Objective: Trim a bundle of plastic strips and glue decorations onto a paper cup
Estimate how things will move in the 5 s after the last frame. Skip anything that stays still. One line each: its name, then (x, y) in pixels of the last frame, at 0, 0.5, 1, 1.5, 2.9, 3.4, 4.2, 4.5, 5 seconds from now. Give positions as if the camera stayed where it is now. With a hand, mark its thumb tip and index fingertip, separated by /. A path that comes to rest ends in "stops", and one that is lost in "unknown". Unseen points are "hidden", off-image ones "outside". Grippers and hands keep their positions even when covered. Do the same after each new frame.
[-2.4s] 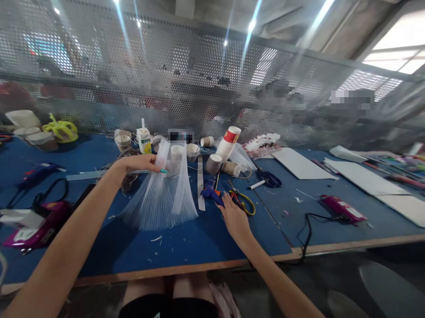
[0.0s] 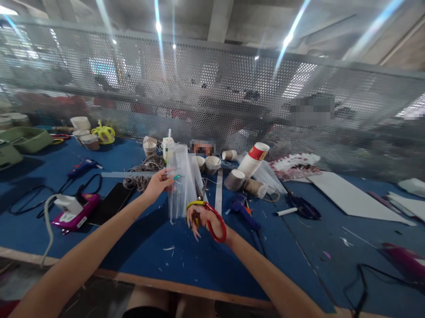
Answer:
bundle of translucent white plastic strips: (182, 181) (190, 175) (186, 177) (185, 178) (174, 176) stops
red and yellow handled scissors: (207, 215) (208, 206) (209, 206) (210, 204) (204, 214) (202, 215) (199, 212) stops
left hand: (176, 178)/(174, 168) (181, 187)/(183, 180) (176, 202)/(185, 185) (179, 196)/(184, 189) (176, 198)/(183, 181) (179, 203)/(187, 185) (179, 206)/(189, 187) (180, 206)/(189, 186) (181, 210)/(192, 191)
right hand: (196, 206)/(191, 220) (203, 201)/(197, 210) (205, 200)/(198, 209) (208, 196)/(201, 206) (197, 216)/(205, 234) (192, 218)/(202, 235) (188, 216)/(200, 228) (188, 214)/(201, 227) (186, 218)/(198, 227)

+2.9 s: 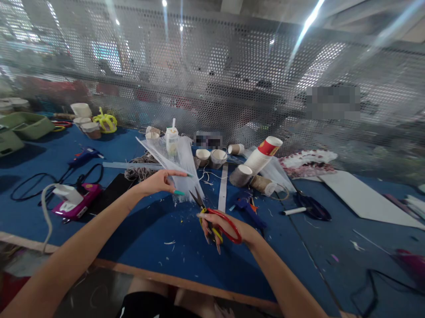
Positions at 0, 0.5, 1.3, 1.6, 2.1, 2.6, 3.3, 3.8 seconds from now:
red and yellow handled scissors: (212, 220) (208, 219) (205, 215) stops
left hand: (179, 192)/(187, 175) (182, 198)/(191, 179) (182, 201)/(193, 181) (183, 201)/(193, 181) (184, 205)/(196, 185) (183, 190)/(190, 180) (182, 196)/(189, 178) (183, 200)/(191, 179)
right hand: (201, 212)/(208, 231) (196, 215)/(205, 232) (191, 212)/(203, 224) (191, 210)/(205, 224) (189, 213)/(201, 223) (192, 209)/(202, 219) (191, 211)/(202, 222) (190, 212)/(200, 220)

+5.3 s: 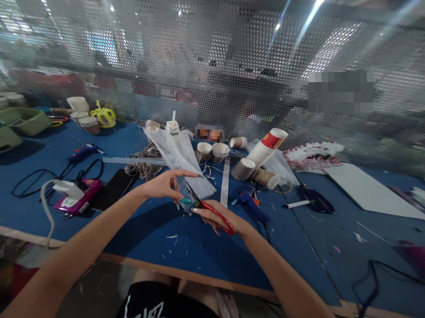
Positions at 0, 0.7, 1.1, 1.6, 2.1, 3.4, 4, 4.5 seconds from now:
red and yellow handled scissors: (209, 211) (229, 215) (216, 211) (215, 209) (217, 207) (232, 196) (220, 207) (219, 208)
left hand: (186, 200)/(196, 175) (177, 165)/(177, 150) (182, 175)/(182, 166) (186, 173)/(181, 172) (185, 188)/(187, 182) (185, 188)/(192, 171) (186, 187)/(189, 160) (189, 192)/(196, 163)
right hand: (193, 209)/(203, 217) (215, 226)/(226, 226) (200, 206)/(209, 224) (202, 204)/(210, 222) (204, 198)/(209, 216) (231, 184)/(220, 193) (206, 214)/(215, 218) (203, 213)/(212, 218)

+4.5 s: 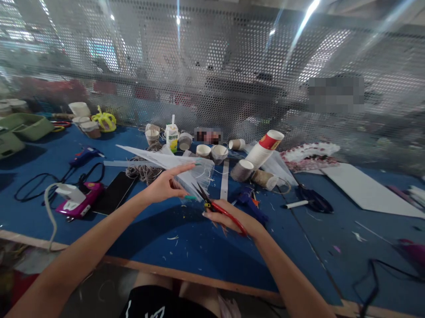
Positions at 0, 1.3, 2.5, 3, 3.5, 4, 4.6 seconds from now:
bundle of translucent white plastic strips: (174, 165) (181, 170) stops
left hand: (188, 194)/(195, 165) (192, 206)/(202, 176) (192, 207)/(202, 172) (189, 187)/(198, 181) (189, 200)/(198, 188) (189, 203)/(200, 188) (190, 204)/(201, 188)
right hand: (202, 214)/(212, 220) (198, 218)/(209, 219) (197, 215)/(201, 215) (197, 213)/(203, 216) (198, 216)/(204, 219) (195, 217)/(199, 219) (194, 217)/(208, 221)

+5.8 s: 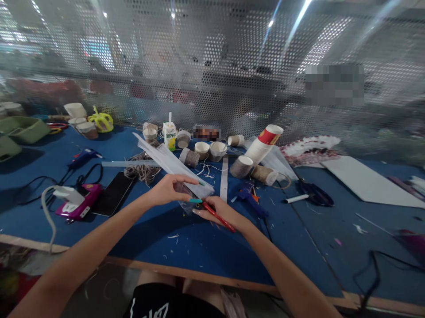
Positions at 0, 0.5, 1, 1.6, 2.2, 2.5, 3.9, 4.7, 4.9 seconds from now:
right hand: (193, 214)/(203, 213) (192, 218)/(200, 217) (192, 215)/(197, 215) (191, 216)/(197, 216) (191, 217)/(194, 215) (191, 218)/(193, 215) (191, 211)/(195, 211) (189, 214)/(194, 216) (188, 216)/(195, 216)

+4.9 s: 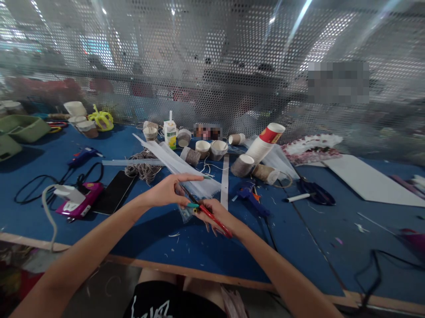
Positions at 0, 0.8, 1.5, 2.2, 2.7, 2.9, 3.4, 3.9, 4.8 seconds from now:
red and yellow handled scissors: (208, 213) (209, 207) (210, 208) (209, 210) (209, 211) (209, 211) (209, 212) (210, 208) (222, 189)
left hand: (192, 204)/(202, 178) (188, 180)/(196, 172) (190, 198)/(197, 173) (192, 204)/(202, 175) (191, 205)/(203, 174) (191, 204)/(204, 176) (191, 205)/(203, 177) (190, 201)/(199, 171) (187, 187)/(186, 173)
right hand: (189, 215)/(195, 215) (190, 209)/(199, 211) (196, 212)/(200, 212) (194, 214)/(195, 212) (193, 213)/(195, 212) (191, 213)/(194, 212) (191, 215)/(195, 212) (196, 210)/(200, 212) (216, 197)/(220, 200)

